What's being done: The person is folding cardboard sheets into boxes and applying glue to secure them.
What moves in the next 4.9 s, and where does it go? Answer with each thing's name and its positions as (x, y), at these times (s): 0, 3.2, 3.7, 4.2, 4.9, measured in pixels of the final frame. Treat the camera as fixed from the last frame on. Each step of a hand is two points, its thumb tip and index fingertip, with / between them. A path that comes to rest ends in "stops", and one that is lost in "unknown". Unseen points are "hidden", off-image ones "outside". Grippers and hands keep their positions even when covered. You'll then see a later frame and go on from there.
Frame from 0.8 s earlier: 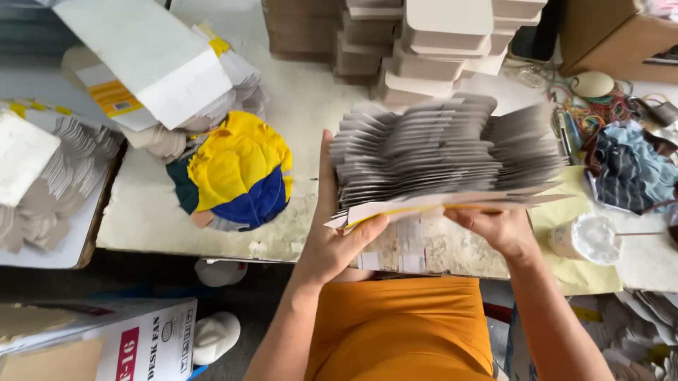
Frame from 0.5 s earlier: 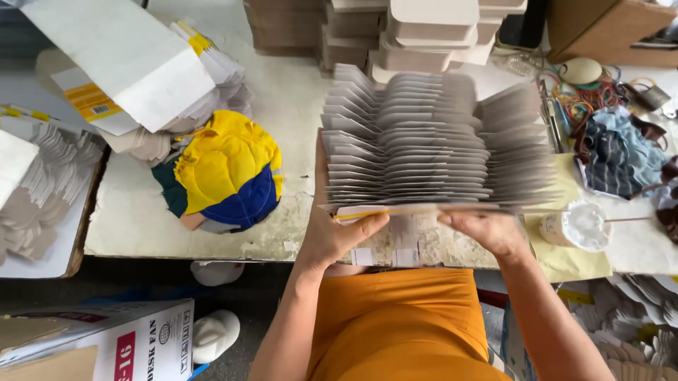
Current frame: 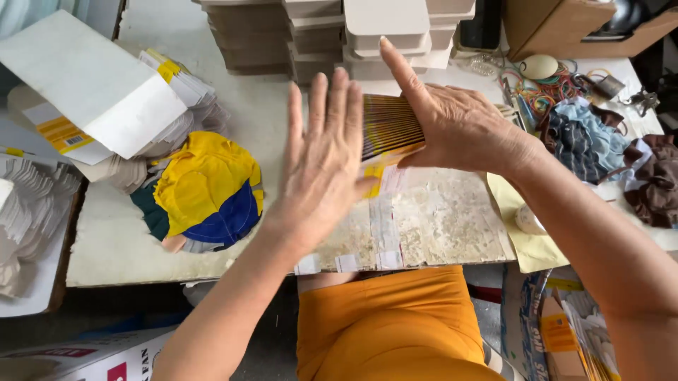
stack of folded yellow-and-white cartons: (408, 132) (396, 207) stops
right hand: (398, 170)/(388, 39) (396, 203)/(399, 150) (394, 204)/(397, 152) (403, 200)/(422, 149) unknown

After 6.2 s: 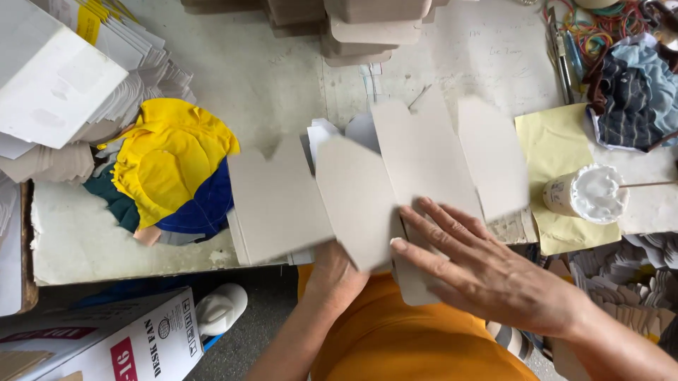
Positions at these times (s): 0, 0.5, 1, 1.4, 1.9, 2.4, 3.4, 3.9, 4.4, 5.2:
die-cut cardboard box blank: (390, 196) (389, 206) (389, 206) (389, 206) (389, 206) (393, 216) (379, 214) (379, 214) hidden hidden
left hand: (384, 227)/(375, 206) (398, 227)/(387, 181) (401, 259)/(391, 186) (391, 249)/(391, 189) (394, 245)/(388, 185) (398, 254)/(402, 205) (401, 251)/(385, 203) (392, 246)/(375, 216) (364, 250)/(360, 241) (375, 236)/(351, 187)

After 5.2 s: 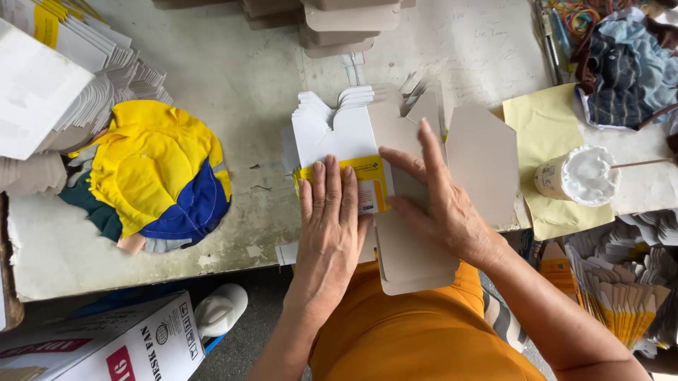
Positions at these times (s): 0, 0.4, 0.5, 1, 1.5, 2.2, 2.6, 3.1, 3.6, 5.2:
die-cut cardboard box blank: (387, 188) (386, 184) (385, 183) (379, 187) (374, 190) (375, 189) (378, 187) (369, 190) (369, 188) (381, 191)
left hand: (372, 221)/(345, 170) (380, 225)/(344, 167) (381, 223)/(343, 166) (384, 219)/(344, 172) (383, 219)/(342, 172) (380, 219)/(342, 172) (380, 217)/(341, 171) (376, 219)/(338, 171) (363, 220)/(330, 169) (307, 202)/(315, 156)
right hand: (397, 199)/(428, 127) (393, 215)/(416, 132) (402, 200)/(430, 116) (417, 172)/(389, 162) (410, 186)/(386, 173) (452, 222)/(436, 214) (553, 186)/(639, 91) (399, 184)/(416, 136) (397, 186)/(398, 146) (395, 182)/(412, 126)

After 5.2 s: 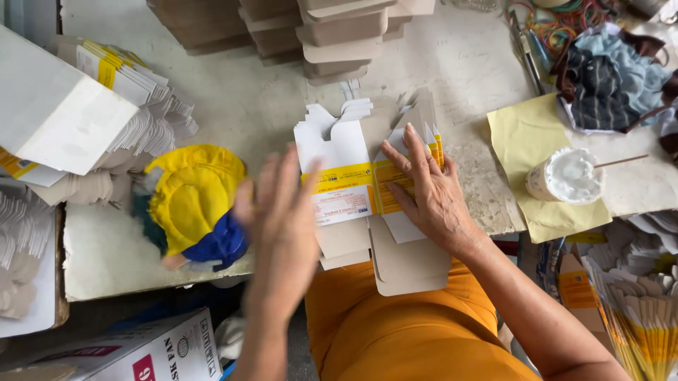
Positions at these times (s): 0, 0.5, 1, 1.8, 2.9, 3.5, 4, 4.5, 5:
die-cut cardboard box blank: hidden hidden hidden (356, 186) (374, 183) (374, 182) (375, 184) (377, 184) (371, 188)
left hand: (310, 203)/(315, 162) (392, 213)/(382, 171) (386, 200)/(376, 158) (354, 218)/(352, 219) (363, 213)/(341, 164) (365, 213)/(343, 168) (367, 216)/(343, 170) stops
right hand: (390, 186)/(399, 134) (368, 50)/outside (421, 21)/outside (383, 196)/(374, 150) (395, 192)/(393, 145) (396, 179)/(372, 159) (405, 187)/(375, 169) (495, 172)/(492, 134) (397, 179)/(418, 121)

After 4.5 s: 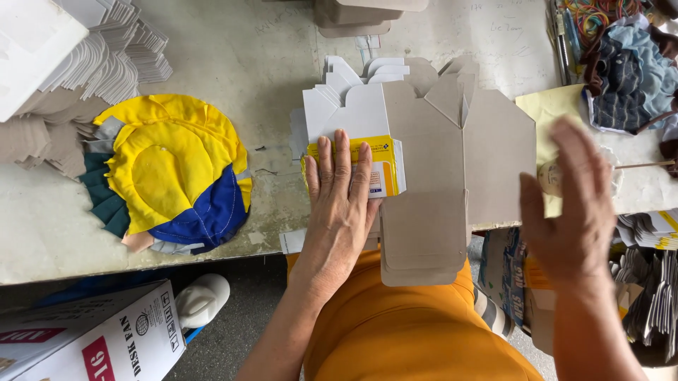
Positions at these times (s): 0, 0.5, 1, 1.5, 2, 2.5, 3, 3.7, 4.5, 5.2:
die-cut cardboard box blank: (396, 167) (391, 172) (389, 166) (387, 168) (385, 168) (380, 162) (380, 162) hidden hidden hidden
die-cut cardboard box blank: hidden hidden hidden hidden hidden hidden hidden (375, 166) (394, 164) (402, 175)
left hand: (378, 201)/(364, 149) (380, 204)/(362, 148) (382, 201)/(362, 144) (401, 194)/(360, 130) (400, 194)/(357, 130) (400, 191)/(390, 144) (398, 192)/(388, 144) (365, 212)/(363, 201) (372, 196)/(363, 136) (387, 209)/(378, 148)
right hand: (535, 169)/(554, 127) (418, 164)/(466, 101) (409, 163)/(422, 118) (420, 160)/(466, 103) (384, 167)/(451, 58) unknown

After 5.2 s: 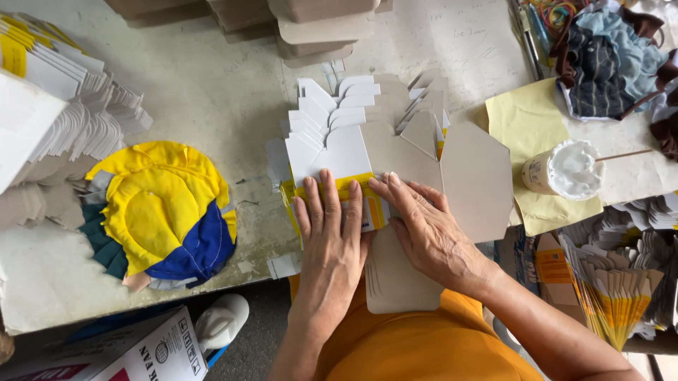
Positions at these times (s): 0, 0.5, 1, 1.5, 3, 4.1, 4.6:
die-cut cardboard box blank: (379, 203) (392, 201) (395, 202) (380, 198) (384, 199) (362, 198) (365, 200)
left hand: (372, 235)/(351, 181) (380, 235)/(362, 189) (378, 228)/(357, 183) (377, 228)/(350, 182) (379, 233)/(352, 184) (384, 223)/(370, 185) (388, 225)/(374, 191)
right hand: (398, 224)/(392, 177) (608, 188)/(581, 168) (569, 186)/(557, 162) (405, 195)/(380, 182) (534, 192)/(573, 131) (393, 188)/(405, 138) unknown

